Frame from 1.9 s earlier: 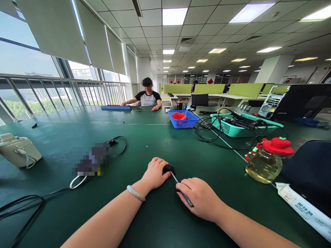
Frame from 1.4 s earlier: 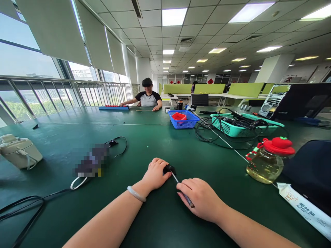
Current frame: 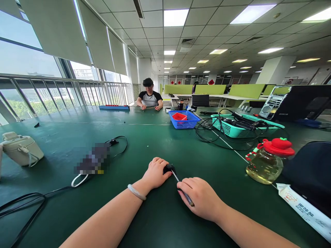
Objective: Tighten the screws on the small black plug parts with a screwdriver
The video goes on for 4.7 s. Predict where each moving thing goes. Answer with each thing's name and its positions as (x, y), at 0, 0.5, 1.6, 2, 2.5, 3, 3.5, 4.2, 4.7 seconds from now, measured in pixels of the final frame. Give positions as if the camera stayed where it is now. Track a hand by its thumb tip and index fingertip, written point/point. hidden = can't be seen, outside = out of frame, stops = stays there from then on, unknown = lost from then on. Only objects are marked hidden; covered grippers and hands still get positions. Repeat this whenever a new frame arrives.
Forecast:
clear-handled screwdriver: (183, 189) (184, 187) (182, 189) (183, 188) (183, 188) (184, 187) (187, 181) (193, 173) (194, 172)
left hand: (171, 173)/(170, 167) (171, 172)/(170, 167) (171, 173)/(171, 167) (170, 173)/(171, 166) (171, 173)/(170, 166) (172, 174)/(170, 168) (173, 176)/(172, 169) (174, 178)/(172, 169) (175, 181)/(173, 170)
right hand: (181, 189)/(180, 191) (183, 188)/(181, 190) (180, 191)/(179, 192) (181, 190)/(179, 191) (181, 190)/(180, 191) (182, 188)/(181, 189) (185, 182)/(182, 181) (190, 171)/(187, 174) (191, 167)/(190, 172)

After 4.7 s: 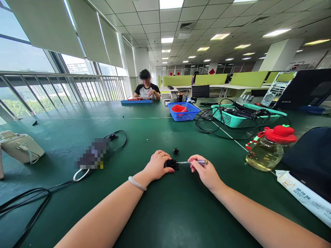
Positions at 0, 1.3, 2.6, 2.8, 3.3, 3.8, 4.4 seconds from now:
clear-handled screwdriver: (193, 163) (191, 166) (187, 156) (188, 156) (186, 158) (189, 162) (191, 159)
left hand: (175, 171)/(173, 161) (176, 172)/(171, 161) (168, 157)/(163, 156) (169, 155)/(164, 157) (171, 163)/(172, 161) (173, 165)/(173, 156) (172, 169)/(172, 166)
right hand: (190, 157)/(189, 163) (188, 164)/(186, 169) (186, 160)/(183, 153) (187, 160)/(183, 154) (188, 163)/(182, 156) (191, 165)/(184, 162) (193, 162)/(187, 157)

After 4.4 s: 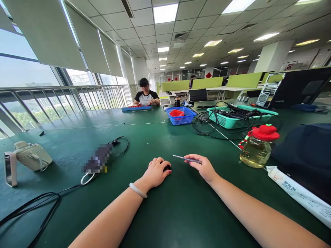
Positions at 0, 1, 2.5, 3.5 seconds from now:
black plug housing: (167, 168) (75, 182) hidden hidden
left hand: (171, 170)/(171, 167) (82, 181)/(80, 175) (90, 190)/(95, 180) (89, 193)/(94, 186)

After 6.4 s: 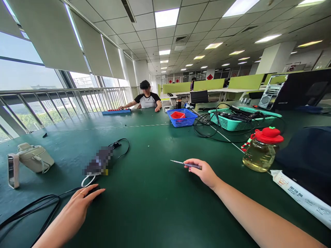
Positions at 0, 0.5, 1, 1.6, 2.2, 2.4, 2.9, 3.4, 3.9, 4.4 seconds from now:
clear-handled screwdriver: (187, 164) (187, 165) (187, 164) (187, 164) (190, 159) (188, 168) (186, 181) (183, 181) (182, 180) (183, 177)
black plug housing: hidden hidden (97, 192) (135, 177) (172, 164) (172, 164) (169, 163) stops
left hand: (87, 202)/(102, 189) (90, 198)/(103, 185) (91, 195)/(100, 183) unknown
right hand: (189, 169)/(183, 164) (189, 169)/(183, 164) (188, 169)/(184, 164) (189, 168)/(184, 163) (189, 165)/(186, 159) (185, 170)/(186, 173) (181, 182)/(182, 184) (180, 182)/(181, 183) (180, 181)/(179, 183) (181, 177)/(179, 177)

